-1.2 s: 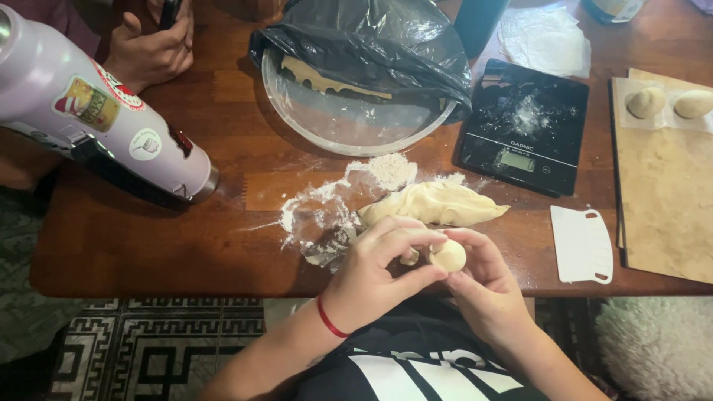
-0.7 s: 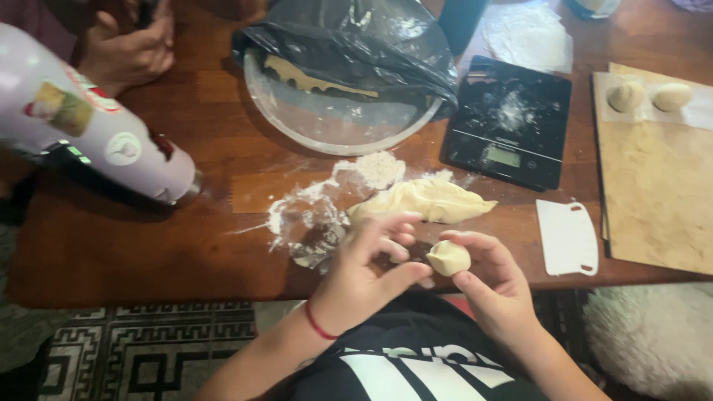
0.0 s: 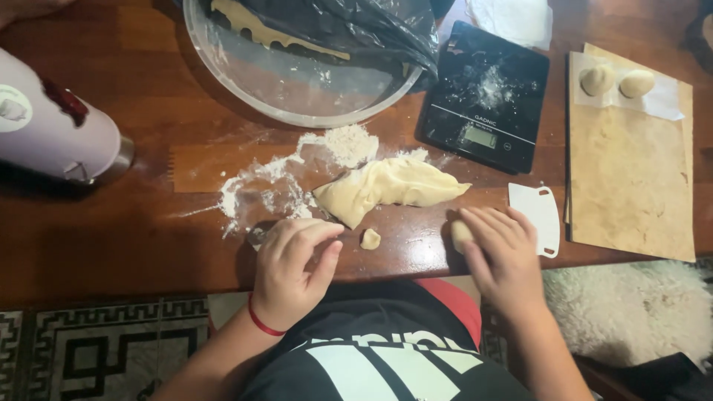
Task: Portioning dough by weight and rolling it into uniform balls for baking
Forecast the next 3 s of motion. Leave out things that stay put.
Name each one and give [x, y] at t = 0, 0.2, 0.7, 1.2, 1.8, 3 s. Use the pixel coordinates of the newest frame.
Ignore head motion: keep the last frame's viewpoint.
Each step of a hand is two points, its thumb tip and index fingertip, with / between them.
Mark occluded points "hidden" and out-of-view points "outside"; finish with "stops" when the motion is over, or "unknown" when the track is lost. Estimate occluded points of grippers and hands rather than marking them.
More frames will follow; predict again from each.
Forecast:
round dough ball: [465, 235] [462, 254] [480, 251] [460, 243] [454, 234] [480, 251]
left hand: [340, 241]/[342, 227] [332, 243]/[334, 227] [339, 246]/[341, 231] [343, 246]/[346, 231] [344, 247]/[348, 234] [350, 250]/[355, 237]
right hand: [462, 241]/[460, 211] [469, 271]/[454, 248] [488, 264]/[476, 239] [432, 256]/[452, 215] [428, 246]/[440, 219] [470, 271]/[479, 237]

